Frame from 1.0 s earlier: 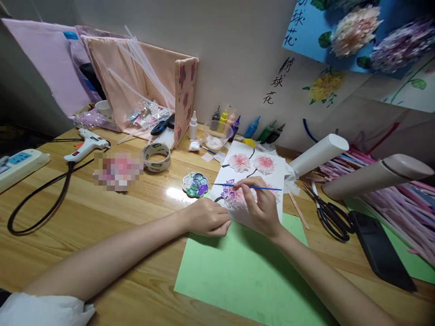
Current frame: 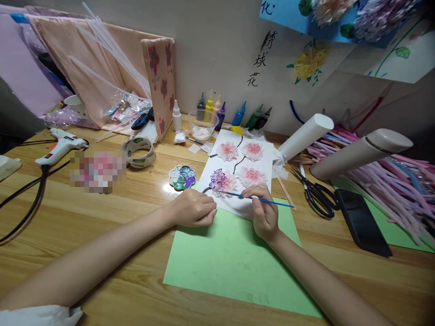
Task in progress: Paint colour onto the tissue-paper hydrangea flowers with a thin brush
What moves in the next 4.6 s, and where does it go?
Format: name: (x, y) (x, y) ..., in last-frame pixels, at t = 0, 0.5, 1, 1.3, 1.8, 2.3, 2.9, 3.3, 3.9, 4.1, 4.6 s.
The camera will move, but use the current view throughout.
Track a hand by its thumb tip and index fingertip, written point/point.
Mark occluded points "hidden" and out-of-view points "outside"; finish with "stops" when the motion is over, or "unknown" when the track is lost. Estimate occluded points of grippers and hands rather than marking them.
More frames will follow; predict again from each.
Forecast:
thin blue paintbrush: (256, 198) (253, 199) (256, 196) (262, 190) (211, 177) (254, 202) (249, 195) (247, 192) (250, 191) stops
right hand: (255, 198)/(243, 199) (254, 199)/(242, 200) (258, 196)/(246, 196) (262, 189)/(253, 189) (207, 177)/(202, 180) (248, 200)/(238, 203) (245, 194)/(236, 199) (244, 191)/(235, 197) (247, 190)/(238, 195) stops

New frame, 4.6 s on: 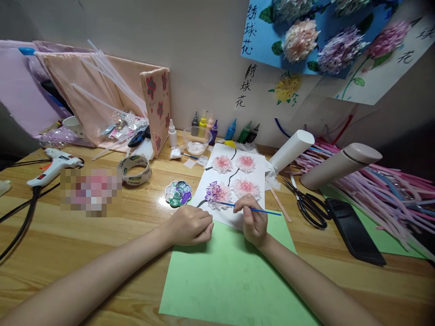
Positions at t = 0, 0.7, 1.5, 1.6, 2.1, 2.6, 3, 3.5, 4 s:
thin blue paintbrush: (247, 208) (216, 208) (254, 209) (251, 207) (247, 221) (245, 219) (248, 220) stops
right hand: (244, 208)/(235, 214) (215, 209)/(206, 212) (253, 206)/(247, 207) (251, 206)/(247, 207) (239, 218)/(238, 220) (237, 216)/(235, 217) (240, 216)/(237, 218) stops

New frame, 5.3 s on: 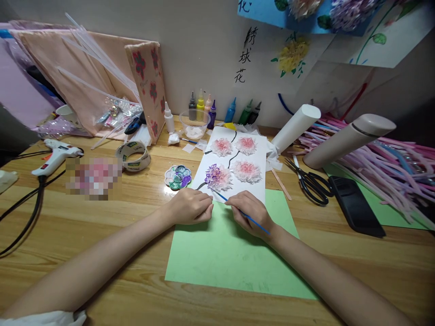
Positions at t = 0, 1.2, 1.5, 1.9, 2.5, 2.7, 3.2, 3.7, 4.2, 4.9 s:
thin blue paintbrush: (241, 212) (242, 209) (242, 210) (241, 203) (205, 184) (234, 191) (239, 206) stops
right hand: (232, 205)/(224, 206) (236, 203)/(228, 205) (236, 205)/(228, 207) (233, 199)/(225, 198) (203, 182)/(198, 187) (224, 187)/(216, 185) (232, 202)/(225, 201) (231, 202)/(225, 202) (231, 204)/(225, 205) (235, 204)/(228, 207)

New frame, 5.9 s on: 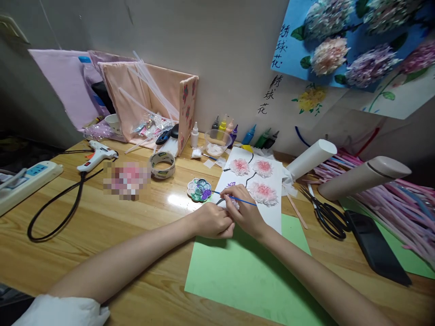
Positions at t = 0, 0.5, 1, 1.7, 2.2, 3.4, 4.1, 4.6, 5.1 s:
thin blue paintbrush: (232, 197) (252, 202) (273, 220) (276, 218) (278, 217) (269, 210) (253, 205) (274, 215) (272, 221)
right hand: (226, 196)/(221, 199) (245, 199)/(237, 199) (268, 217)/(258, 215) (268, 214)/(259, 213) (273, 213)/(262, 212) (258, 206)/(251, 205) (246, 203)/(239, 203) (271, 212)/(264, 214) (264, 217)/(254, 213)

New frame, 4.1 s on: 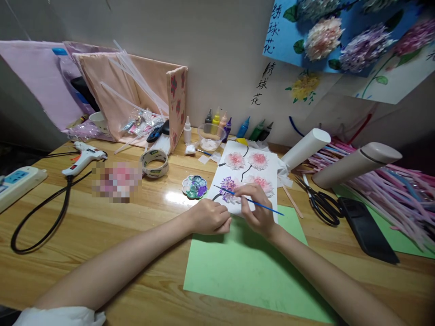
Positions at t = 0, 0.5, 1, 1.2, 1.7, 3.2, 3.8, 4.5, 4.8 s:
thin blue paintbrush: (248, 200) (269, 208) (267, 215) (266, 215) (266, 216) (270, 207) (270, 211) (267, 213) (265, 213)
right hand: (241, 199)/(233, 199) (266, 206)/(259, 208) (260, 211)/(249, 208) (258, 211)/(248, 207) (257, 212)/(249, 210) (264, 203)/(256, 205) (264, 207)/(256, 209) (262, 210)/(254, 210) (261, 210)/(254, 211)

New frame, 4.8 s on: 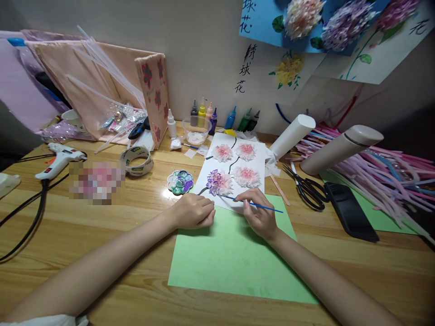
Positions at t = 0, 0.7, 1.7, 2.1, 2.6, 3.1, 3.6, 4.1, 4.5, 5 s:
thin blue paintbrush: (249, 204) (215, 183) (258, 202) (248, 209) (253, 211) (251, 211) (246, 210) (253, 209) (209, 190) (208, 186)
right hand: (245, 201)/(237, 202) (210, 183)/(206, 187) (254, 200)/(246, 201) (243, 206)/(235, 207) (246, 207)/(238, 206) (245, 208)/(236, 207) (241, 208)/(233, 207) (246, 204)/(237, 203) (206, 189)/(198, 190) (204, 186)/(198, 189)

